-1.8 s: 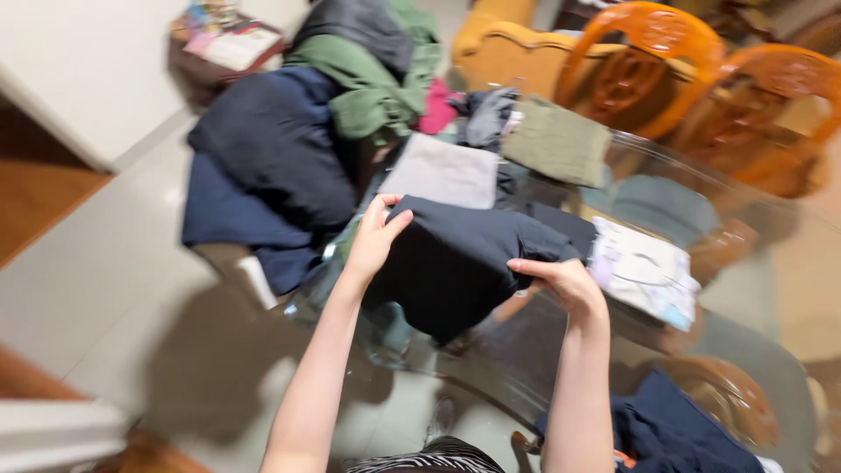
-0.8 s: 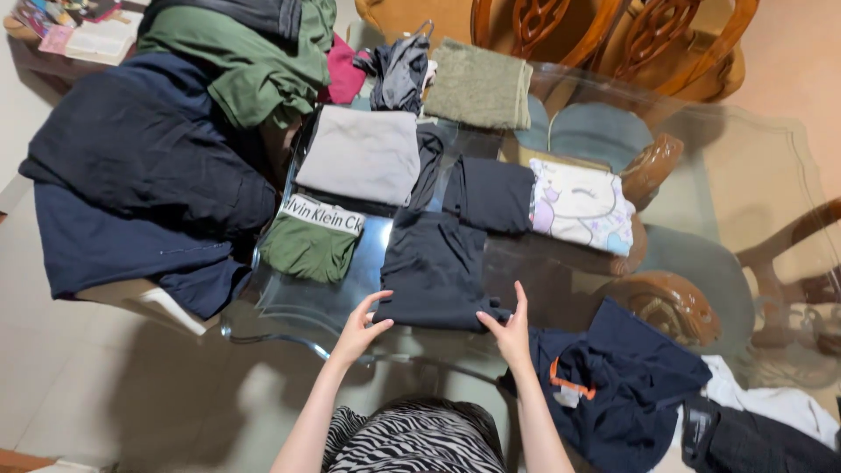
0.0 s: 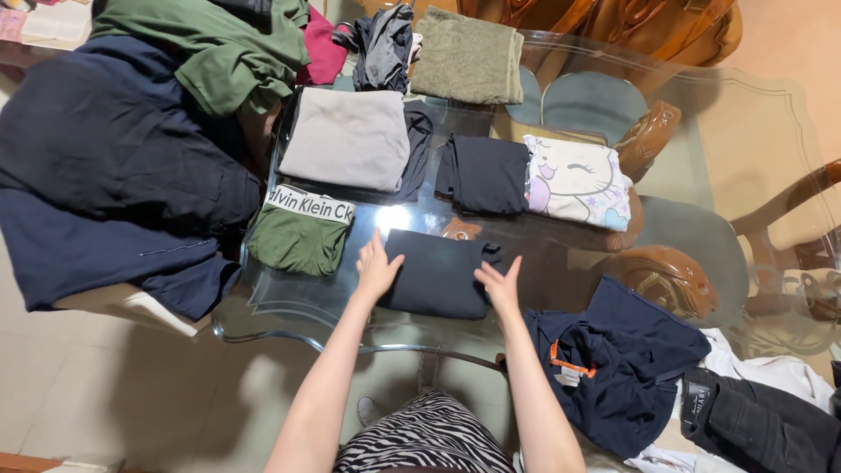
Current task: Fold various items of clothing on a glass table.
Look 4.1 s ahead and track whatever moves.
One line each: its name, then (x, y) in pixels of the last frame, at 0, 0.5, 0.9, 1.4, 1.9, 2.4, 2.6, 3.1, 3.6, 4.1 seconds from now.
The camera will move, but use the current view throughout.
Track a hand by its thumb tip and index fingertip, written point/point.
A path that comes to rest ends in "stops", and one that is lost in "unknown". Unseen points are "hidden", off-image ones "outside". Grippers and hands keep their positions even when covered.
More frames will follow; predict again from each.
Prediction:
dark slate folded garment: (438, 273) (450, 262) (482, 257) (481, 264) (462, 249) stops
navy scrub top with orange trim: (615, 368) (615, 368) (615, 368) (615, 368) (618, 340) (618, 345) (586, 313) (410, 288) (239, 328) (45, 350)
left hand: (404, 259)/(384, 229) (446, 268)/(444, 242) (480, 257)/(480, 229) (498, 276)/(499, 247) (549, 332)/(558, 310) (594, 308)/(597, 304) (542, 285)/(546, 291) (373, 258)/(404, 255) (210, 328)/(232, 307) (30, 363)/(48, 334)
right hand: (480, 269)/(521, 257) (449, 269)/(458, 241) (491, 249)/(503, 224) (511, 268)/(526, 239) (576, 360)/(630, 368) (670, 376)/(657, 354) (680, 340)/(651, 300) (438, 279)/(425, 274) (271, 259)/(235, 273) (106, 315)/(107, 316)

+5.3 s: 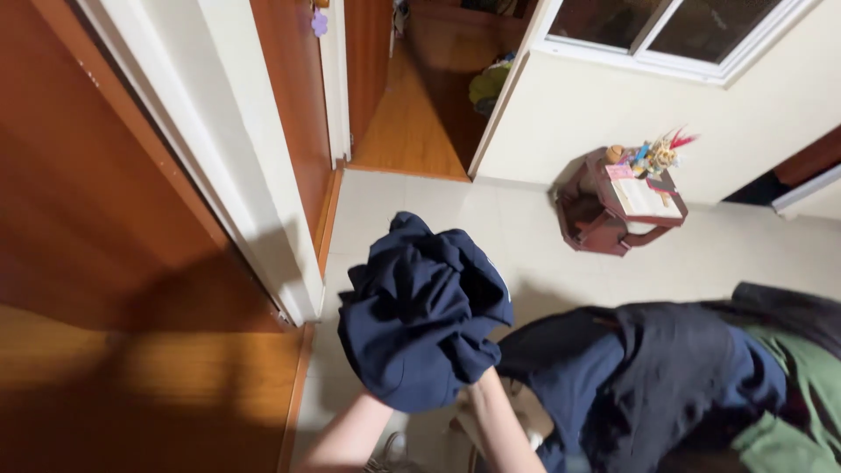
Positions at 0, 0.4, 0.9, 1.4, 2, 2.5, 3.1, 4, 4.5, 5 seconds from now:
navy scrub top with orange trim: (423, 313) (404, 264) (418, 271) (494, 301) (518, 263) (565, 258) (544, 257) (521, 311) (527, 297) (567, 290)
left hand: (408, 261)/(416, 246) (387, 209)/(395, 193) (376, 234)/(385, 225) (450, 280)/(453, 276) (541, 271)/(542, 266) (572, 289)/(575, 289) (540, 200)/(541, 200) (544, 193)/(549, 176) (550, 258)/(546, 254) (569, 276)/(565, 271)
right hand: (478, 310)/(473, 299) (471, 266)/(467, 263) (482, 285)/(479, 290) (512, 321)/(517, 321) (553, 304)/(544, 302) (551, 319)/(549, 316) (551, 289)/(554, 285) (548, 332)/(558, 325) (534, 362)/(542, 357) (527, 338)/(532, 334)

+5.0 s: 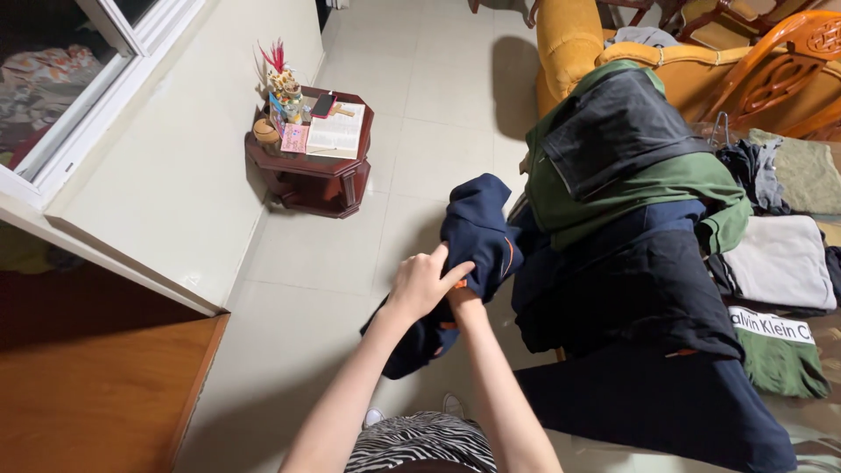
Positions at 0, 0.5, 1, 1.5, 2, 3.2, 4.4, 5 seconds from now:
navy scrub top with orange trim: (457, 263) (456, 305) (414, 323) (393, 293) (406, 297) (428, 309) (644, 362) (788, 433)
left hand: (463, 266)/(443, 259) (461, 325)/(442, 325) (437, 261)/(419, 272) (412, 241)/(411, 242) (328, 269)/(322, 253) (297, 267)/(298, 267) (537, 201)/(556, 165) outside
right hand: (466, 318)/(458, 306) (444, 298)/(438, 293) (469, 280)/(462, 277) (465, 258)/(467, 242) (516, 209)/(530, 208) (517, 234)/(524, 225) outside outside

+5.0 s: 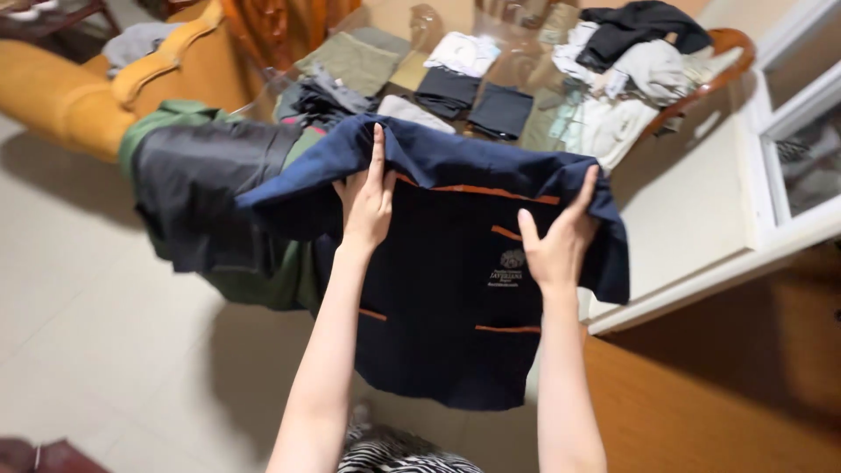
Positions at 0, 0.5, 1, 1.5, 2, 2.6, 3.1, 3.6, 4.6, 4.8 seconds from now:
navy scrub top with orange trim: (447, 263) (442, 258) (435, 263) (452, 290) (360, 275) stops
black pants: (637, 29) (637, 29) (637, 29) (637, 29) (637, 29) (637, 29) (637, 29) (637, 29) (653, 73) (662, 62)
left hand: (391, 171)/(377, 128) (421, 166)/(409, 129) (407, 226)/(399, 228) (391, 241)/(396, 225) (639, 313)/(650, 299) (757, 247)/(768, 233) (731, 162)/(737, 145) (708, 103)/(711, 80) (638, 105)/(617, 80) (640, 99)/(620, 75)
right hand: (531, 208)/(601, 169) (502, 206)/(555, 175) (472, 249)/(475, 246) (582, 315)/(581, 310) (673, 323)/(661, 308) (771, 252)/(764, 237) (735, 164)/(729, 154) (713, 96)/(713, 84) (667, 69)/(677, 60) (686, 45)/(691, 39)

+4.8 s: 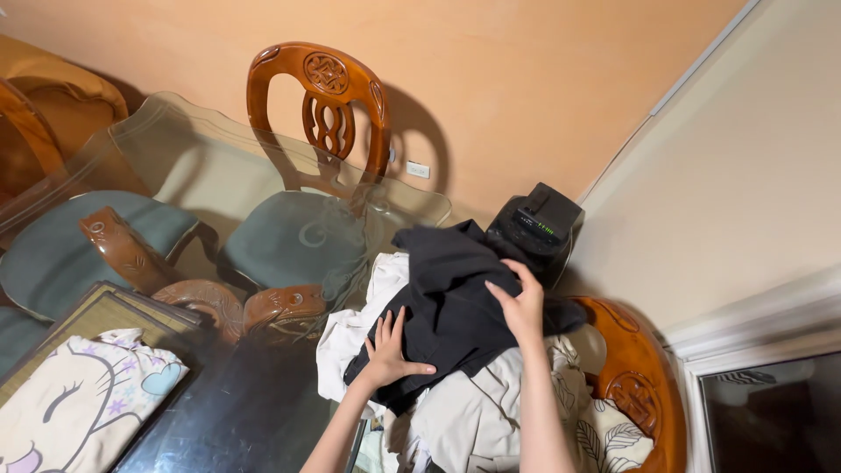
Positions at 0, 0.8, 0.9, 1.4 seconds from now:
black pants: (453, 309) (363, 446) (352, 457) outside
left hand: (433, 378)/(401, 309) outside/(289, 454) outside outside
right hand: (488, 282)/(499, 262) (426, 352)/(414, 360) (418, 356)/(411, 350) outside

